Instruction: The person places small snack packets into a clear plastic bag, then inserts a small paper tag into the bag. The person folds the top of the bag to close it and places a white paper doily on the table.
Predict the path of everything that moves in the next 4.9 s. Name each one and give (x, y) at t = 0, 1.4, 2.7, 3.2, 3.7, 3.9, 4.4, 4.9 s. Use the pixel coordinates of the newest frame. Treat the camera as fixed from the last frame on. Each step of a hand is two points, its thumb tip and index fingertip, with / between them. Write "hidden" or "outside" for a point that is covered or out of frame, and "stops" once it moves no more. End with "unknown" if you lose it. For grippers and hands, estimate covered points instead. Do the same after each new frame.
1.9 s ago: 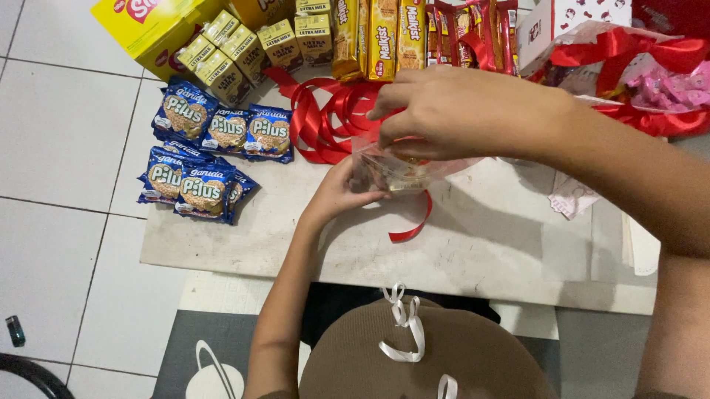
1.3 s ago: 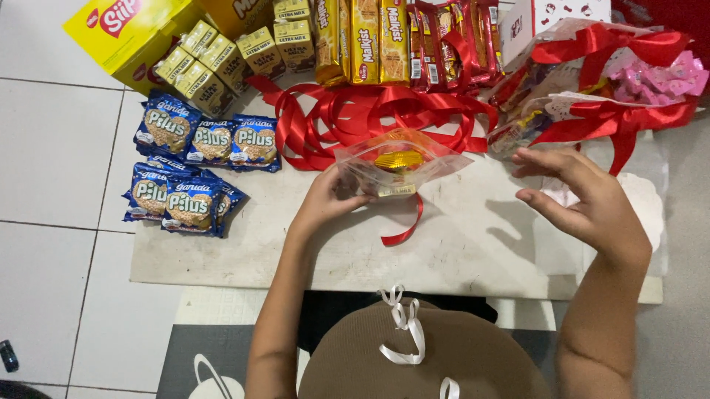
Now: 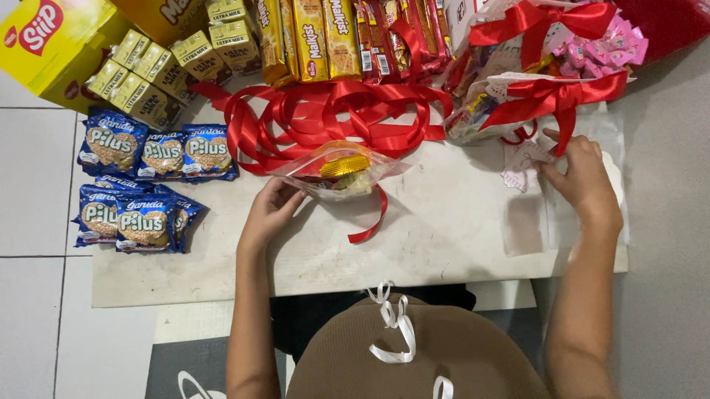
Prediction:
clear plastic zip bag: (338, 173) (293, 192) (293, 192) (293, 192) (293, 192) (321, 194) (313, 194) (308, 202)
blue Pilus snack packet: (209, 152) (208, 153) (185, 173) (344, 158) (369, 143) (358, 145) (362, 150) (337, 173)
left hand: (304, 194)/(304, 179) (198, 169)/(188, 153) (121, 168)/(125, 164) (247, 170)/(254, 170) (283, 204)/(283, 164) (281, 190)/(282, 178) (286, 186)/(274, 184) (281, 185)/(277, 189)
right hand: (542, 167)/(546, 131) (539, 167)/(539, 149) (519, 168)/(519, 155) (493, 195)/(483, 177) (379, 170)/(344, 137) (367, 164)/(338, 125) (362, 165)/(363, 137) (345, 164)/(347, 157)

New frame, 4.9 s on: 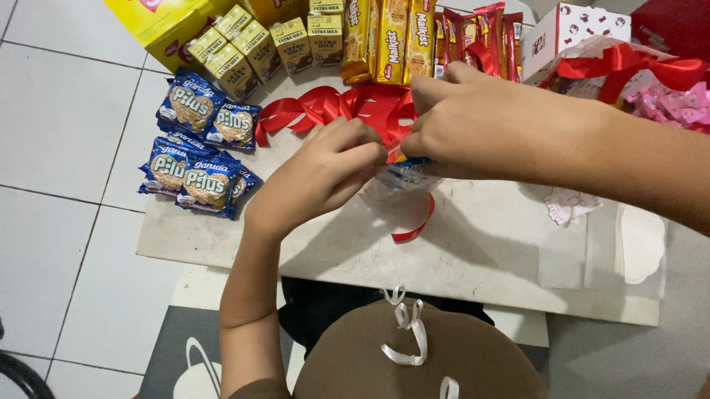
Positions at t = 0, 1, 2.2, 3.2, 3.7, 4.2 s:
blue Pilus snack packet: (407, 170) (418, 182) (411, 183) stops
left hand: (379, 164)/(373, 168) (399, 168)/(385, 165) (397, 167)/(393, 158) (400, 164)/(393, 160) (403, 165)/(393, 163) (396, 163)/(395, 163)
right hand: (431, 159)/(434, 153) (436, 154)/(444, 164) (446, 166)/(445, 176) (444, 159)/(452, 170) (439, 167)/(445, 172) (445, 171)/(454, 180)

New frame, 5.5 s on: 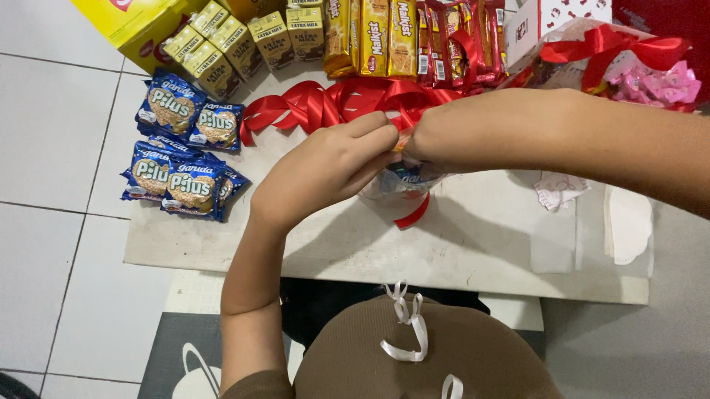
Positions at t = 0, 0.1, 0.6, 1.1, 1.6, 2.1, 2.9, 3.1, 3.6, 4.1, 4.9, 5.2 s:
clear plastic zip bag: (399, 182) (399, 182) (402, 183) (423, 168) (410, 169) (402, 169) stops
pink and white thank-you tag: (560, 188) (560, 188) (560, 188) (560, 188) (560, 188) (560, 188) (560, 185) (559, 180) (634, 215) (630, 225) (570, 219) (569, 223)
small clear plastic sleeve: (552, 243) (552, 243) (552, 243) (552, 243) (552, 243) (552, 243) (552, 243) (552, 243) (552, 243) (545, 238) (497, 224) (496, 224)
left hand: (395, 156)/(383, 152) (393, 155)/(376, 152) (389, 158)/(396, 151) (387, 182)/(391, 174) (368, 184)/(374, 154) (349, 176)/(349, 173) (440, 277)/(457, 260) (461, 272)/(469, 267) (487, 228)/(522, 225) (508, 230)/(525, 226) (470, 231)/(478, 196) (471, 225)/(489, 183)
right hand: (426, 167)/(437, 161) (434, 166)/(439, 171) (435, 166)/(433, 172) (605, 203)/(585, 178) (607, 231)/(598, 224) (566, 187)/(588, 168) (540, 195)/(579, 146) (565, 183)/(582, 157) (649, 213)/(663, 206) (642, 226)/(655, 219) (583, 214)/(592, 202) (583, 218)/(591, 206)

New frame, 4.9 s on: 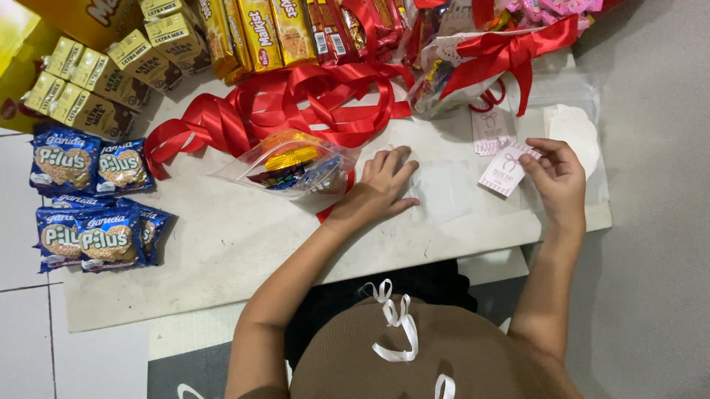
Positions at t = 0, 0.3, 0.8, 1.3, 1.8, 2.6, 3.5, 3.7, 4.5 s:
pink and white thank-you tag: (508, 167) (508, 171) (492, 178) (485, 188) (486, 201) (514, 185) (442, 207) (443, 205) (438, 221)
small clear plastic sleeve: (437, 192) (437, 191) (445, 193) (441, 188) (446, 193) (433, 193) (399, 212) (397, 214) (395, 225)
left hand: (417, 204)/(415, 166) (418, 197)/(423, 150) (417, 183)/(418, 178) (408, 178)/(412, 175) (425, 182)/(425, 165) (414, 181)/(408, 185) (405, 196)/(400, 194) (402, 203)/(386, 202) (408, 209)/(398, 202)
right hand: (523, 158)/(530, 143) (524, 162)/(530, 147) (505, 170)/(512, 156) (467, 169)/(460, 160) (460, 171)/(457, 171) (502, 161)/(503, 147) (414, 189)/(413, 186) (418, 193)/(413, 183) (411, 203)/(408, 200)

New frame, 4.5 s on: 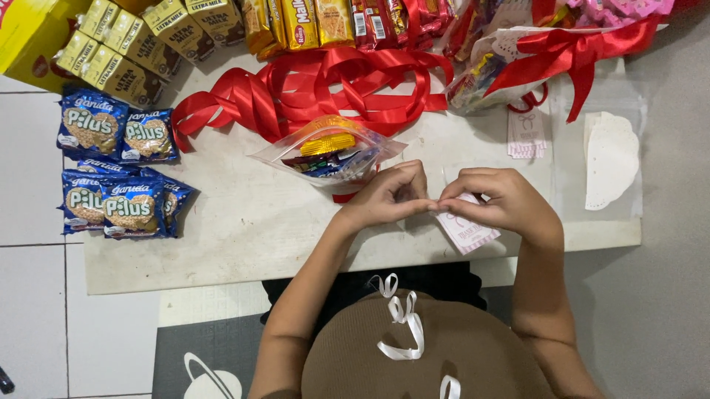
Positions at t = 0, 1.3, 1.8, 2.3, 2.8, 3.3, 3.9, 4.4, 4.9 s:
pink and white thank-you tag: (467, 225) (496, 202) (496, 207) (470, 214) (472, 211) (475, 208) (474, 180) (446, 159) (419, 174)
small clear plastic sleeve: (422, 225) (456, 201) (456, 203) (428, 223) (425, 224) (421, 224) (421, 224) (411, 229) (400, 237)
left hand: (435, 209)/(425, 201) (428, 201)/(427, 203) (429, 205)/(405, 204) (432, 211)/(408, 211) (435, 221)/(417, 213) (414, 209)/(418, 191) (406, 195)/(406, 209) (392, 212)/(392, 227) (385, 217)/(382, 229)
right hand: (440, 204)/(438, 200) (491, 171)/(492, 170) (486, 181)/(488, 177) (447, 195)/(432, 168) (437, 205)/(437, 203) (442, 197)/(440, 185) (484, 170)/(474, 141) (463, 162)/(470, 118) (437, 173)/(440, 128)

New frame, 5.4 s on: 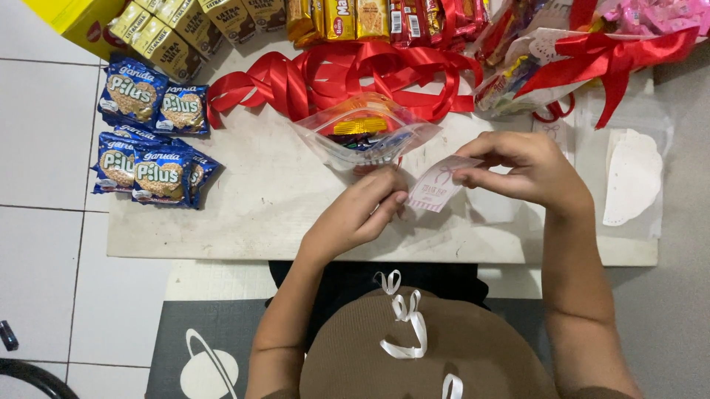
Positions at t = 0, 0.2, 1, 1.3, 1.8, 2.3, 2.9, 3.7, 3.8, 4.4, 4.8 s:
clear plastic zip bag: (364, 133) (364, 133) (364, 133) (364, 133) (364, 133) (364, 133) (364, 133) (364, 133) (364, 133) (379, 142) (384, 141)
pink and white thank-you tag: (440, 183) (462, 161) (444, 176) (438, 193) (415, 210) (407, 223) (400, 227) (401, 225) (413, 217) (412, 83) (401, 69)
small clear plastic sleeve: (419, 219) (420, 220) (419, 219) (416, 220) (410, 220) (404, 225) (397, 229) (398, 225) (406, 217) (390, 101) (379, 81)
left hand: (407, 194)/(407, 200) (403, 200)/(397, 214) (406, 199)/(405, 204) (413, 198)/(415, 197) (411, 193)/(425, 187) (413, 195)/(424, 190) (406, 192)/(414, 184) (383, 213)/(387, 176) (348, 203)/(350, 173) (328, 159)/(342, 162) (326, 157)/(340, 164)
right hand: (460, 172)/(456, 155) (485, 160)/(490, 144) (467, 176)/(468, 163) (454, 195)/(450, 182) (432, 195)/(434, 188) (423, 198)/(417, 198) (427, 211)/(418, 205) (417, 202)/(409, 196) (436, 201)/(427, 192) (450, 41)/(445, 25) (446, 33)/(423, 10)

